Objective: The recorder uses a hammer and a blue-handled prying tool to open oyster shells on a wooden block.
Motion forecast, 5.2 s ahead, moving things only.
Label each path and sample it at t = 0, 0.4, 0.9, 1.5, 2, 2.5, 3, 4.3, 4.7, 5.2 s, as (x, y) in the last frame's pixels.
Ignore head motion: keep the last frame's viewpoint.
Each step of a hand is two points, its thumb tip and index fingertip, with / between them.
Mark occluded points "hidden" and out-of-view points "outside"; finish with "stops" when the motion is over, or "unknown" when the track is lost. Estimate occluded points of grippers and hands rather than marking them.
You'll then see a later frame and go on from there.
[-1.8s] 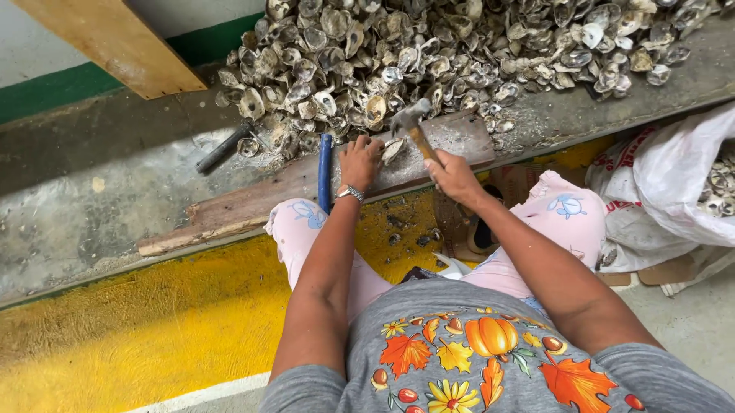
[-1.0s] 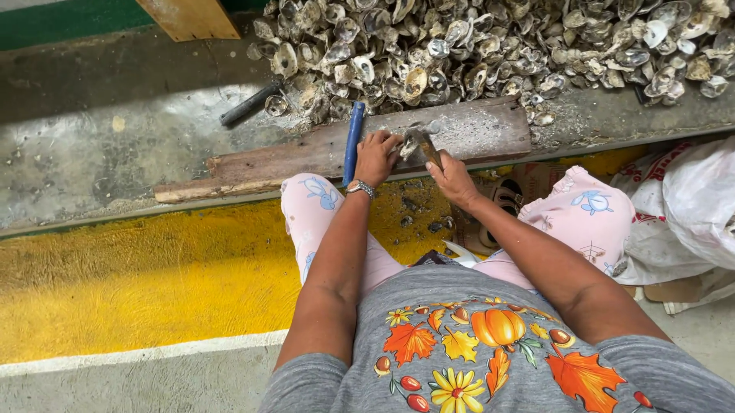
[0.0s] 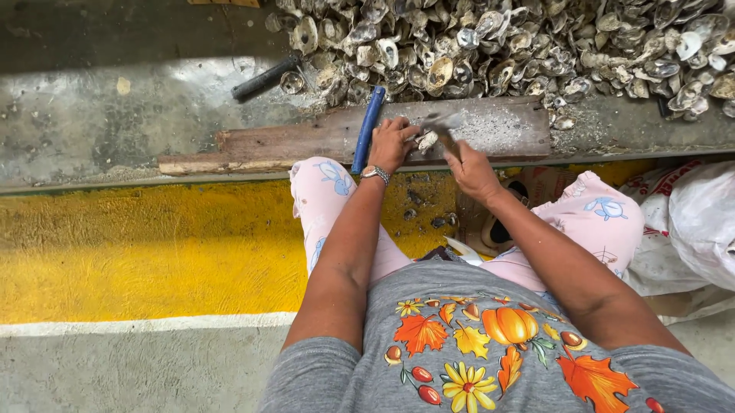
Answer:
claw hammer with wooden handle: (450, 147) (460, 142) (460, 139) (458, 139) (452, 136) (459, 130) (455, 137) (500, 157) (489, 148) (453, 148)
blue-handled prying tool: (367, 130) (367, 130) (367, 130) (367, 130) (367, 130) (367, 130) (367, 130) (402, 144) stops
small oyster shell: (426, 141) (431, 136) (425, 127) (423, 125) (422, 125) (423, 127) (417, 123) (412, 131) stops
left hand: (412, 148)/(417, 131) (420, 145)/(421, 133) (417, 131)/(420, 120) (418, 127)/(424, 124) (415, 128)/(415, 121) (404, 128)/(417, 116) (410, 126)/(418, 115) (395, 159)/(384, 152) (393, 165)/(383, 152) (392, 166)/(384, 151)
right hand: (445, 151)/(450, 156) (452, 147)/(460, 152) (453, 145)/(459, 156) (451, 145)/(458, 150) (445, 145)/(453, 148) (450, 139)/(454, 149) (450, 142)/(454, 152) (488, 166)/(501, 146) (482, 166)/(496, 137) (456, 160)/(459, 127)

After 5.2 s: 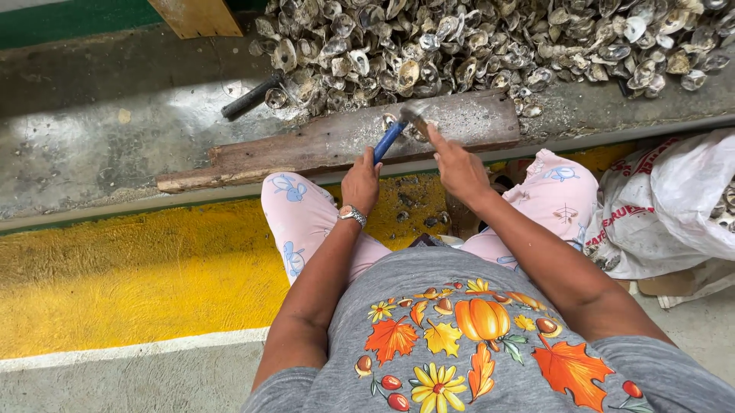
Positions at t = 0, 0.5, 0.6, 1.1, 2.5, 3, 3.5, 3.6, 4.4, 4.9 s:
claw hammer with wooden handle: (432, 138) (485, 118) (487, 115) (487, 122) (487, 122) (487, 122) (487, 122) (487, 122) (487, 122) (485, 114)
blue-handled prying tool: (386, 142) (372, 142) (375, 142) (371, 155) (353, 138) (347, 139) (349, 137) (350, 139) (400, 135) (403, 137)
small oyster shell: (392, 124) (392, 124) (394, 124) (400, 124) (673, 105) hidden hidden hidden hidden hidden
round gray oyster shell: (418, 133) (418, 133) (418, 133) (418, 133) (418, 133) (418, 133) (426, 117) (426, 114) (427, 118) (421, 119)
left hand: (380, 163)/(370, 150) (370, 160)/(363, 151) (370, 161)/(364, 151) (365, 160)/(378, 164) (359, 157)/(349, 148) (351, 152)/(346, 150) (353, 153)/(348, 152) (354, 153)/(348, 151) (395, 155)/(385, 140) (397, 158)/(389, 141)
right hand: (439, 151)/(439, 119) (475, 129)/(485, 105) (478, 128)/(490, 105) (421, 123)/(418, 112) (678, 125)/(675, 113) (522, 122)/(520, 113) (423, 128)/(429, 111) (427, 122)/(429, 107) (437, 115)/(427, 103) (477, 124)/(493, 120)

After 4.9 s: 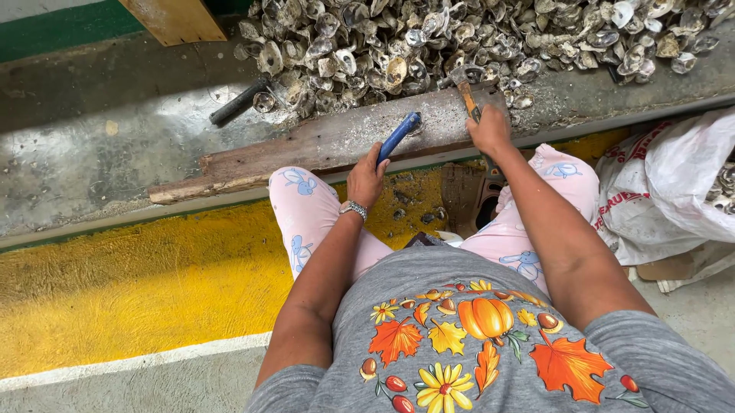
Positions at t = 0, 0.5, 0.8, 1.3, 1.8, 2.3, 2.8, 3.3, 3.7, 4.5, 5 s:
claw hammer with wooden handle: (474, 112) (443, 135) (467, 105) (475, 114) (475, 114) (475, 114) (475, 114) (475, 114) (475, 114) (483, 106) (456, 116)
blue-handled prying tool: (394, 140) (394, 137) (385, 138) (398, 143) (377, 135) (366, 137) (364, 134) (353, 128) (361, 131) (350, 126) (350, 126)
round gray oyster shell: (413, 125) (413, 125) (413, 125) (427, 122) (438, 125) hidden hidden hidden hidden hidden hidden
tan oyster shell: (395, 71) (395, 71) (395, 71) (395, 71) (395, 71) (395, 71) (395, 71) (398, 67) (413, 101) (412, 118) (411, 119)
left hand: (388, 161)/(380, 144) (385, 161)/(378, 143) (383, 160)/(376, 146) (391, 166)/(385, 150) (379, 156)/(370, 142) (369, 157)/(357, 144) (367, 153)/(357, 145) (359, 147)/(345, 138) (360, 154)/(346, 135) (396, 130)/(396, 125) (398, 130)/(394, 127)
right hand: (467, 123)/(483, 117) (453, 150)/(455, 120) (457, 121)/(463, 108) (427, 134)/(424, 108) (440, 128)/(436, 113) (718, 114)/(715, 120) (476, 99)/(472, 96) (405, 78)/(412, 76) (429, 100)/(426, 101) (479, 117)/(495, 101) (450, 129)/(449, 129)

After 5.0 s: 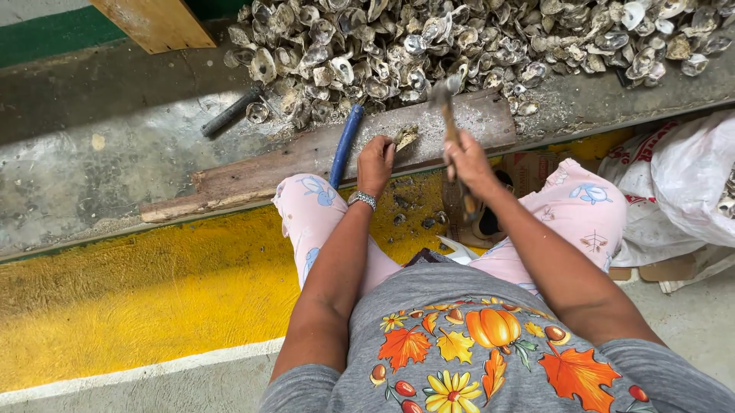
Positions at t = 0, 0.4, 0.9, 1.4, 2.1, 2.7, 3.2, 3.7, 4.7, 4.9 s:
claw hammer with wooden handle: (451, 133) (432, 144) (421, 150) (426, 144) (421, 140) (450, 129) (449, 148) (440, 148) (433, 152) (432, 154)
blue-handled prying tool: (346, 146) (346, 146) (346, 146) (346, 146) (346, 146) (346, 146) (344, 137) (337, 131) (367, 140) (368, 143)
tan oyster shell: (405, 139) (400, 136) (400, 142) (399, 137) (400, 131) (393, 138) (388, 150) stops
left hand: (393, 146)/(389, 143) (391, 145)/(389, 146) (394, 146)/(389, 145) (393, 146)/(392, 145) (394, 145)/(389, 146) (381, 142)/(384, 141) (356, 149)/(352, 132) (339, 162)/(327, 149) (357, 165)/(347, 148) (359, 167)/(350, 150)
right hand: (446, 146)/(445, 145) (425, 152)/(427, 159) (420, 157)/(425, 161) (421, 151)/(424, 159) (417, 153)/(423, 163) (441, 139)/(444, 148) (445, 161)/(456, 151) (435, 159)/(447, 148) (427, 164)/(440, 148) (426, 165)/(437, 146)

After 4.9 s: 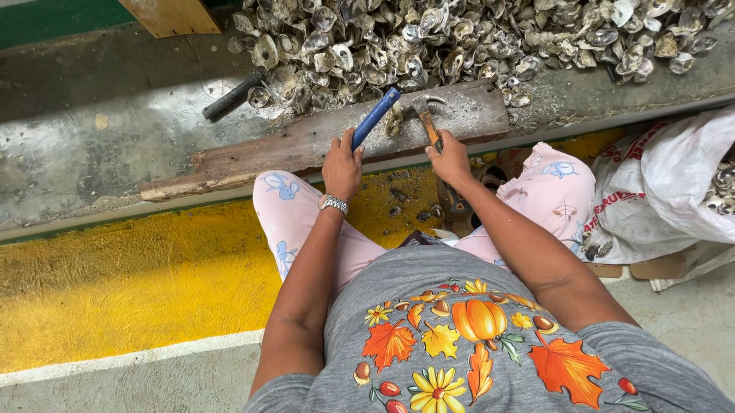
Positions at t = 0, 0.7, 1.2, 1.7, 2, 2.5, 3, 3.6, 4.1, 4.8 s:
claw hammer with wooden handle: (434, 137) (428, 137) (428, 135) (438, 119) (432, 105) (434, 103) (441, 105) (450, 112) (460, 118) (454, 110)
blue-handled prying tool: (371, 120) (368, 123) (371, 124) (373, 121) (371, 121) (369, 127) (369, 130) (369, 132) (334, 113) (335, 111)
left hand: (362, 146)/(352, 128) (360, 148)/(351, 131) (361, 149)/(352, 134) (361, 150)/(353, 133) (359, 150)/(353, 134) (359, 152)/(351, 135) (361, 156)/(351, 140) (363, 156)/(353, 140) (337, 142)/(325, 126) (386, 130)/(385, 121)
right hand: (427, 147)/(439, 130) (426, 152)/(434, 128) (426, 150)/(435, 126) (437, 140)/(448, 109) (441, 123)/(443, 87) (435, 123)/(438, 88) (440, 119)/(448, 83) (442, 120)/(447, 95) (414, 117)/(414, 112) (442, 117)/(461, 102)

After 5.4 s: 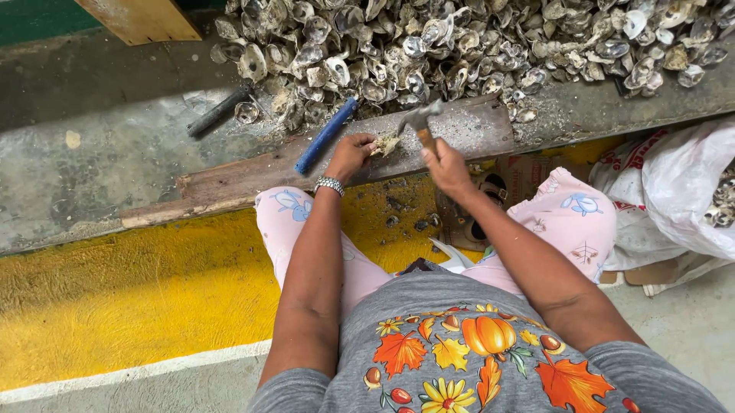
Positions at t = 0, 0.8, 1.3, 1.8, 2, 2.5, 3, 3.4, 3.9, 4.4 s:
claw hammer with wooden handle: (428, 143) (423, 142) (439, 140) (462, 144) (459, 152) (453, 152) (435, 157) (411, 165) (419, 167) (425, 165)
blue-handled prying tool: (325, 135) (325, 135) (325, 135) (325, 135) (328, 136) (369, 145) (364, 144) (367, 145) (368, 148) (369, 162)
tan oyster shell: (385, 145) (386, 144) (389, 140) (392, 131) stops
left hand: (376, 145)/(378, 142) (378, 146)/(377, 143) (377, 150)/(380, 146) (368, 151)/(369, 136) (329, 153)/(319, 136) (361, 165)/(354, 157) (359, 167)/(353, 154) (364, 169)/(358, 157) (363, 170)/(359, 161) (363, 186)/(356, 173)
right hand: (426, 145)/(429, 153) (414, 151)/(420, 157) (431, 147)/(437, 152) (454, 152)/(467, 144) (457, 164)/(467, 152) (450, 165)/(462, 149) (429, 168)/(440, 156) (417, 171)/(419, 167) (417, 173)/(421, 170) (420, 175)/(426, 173)

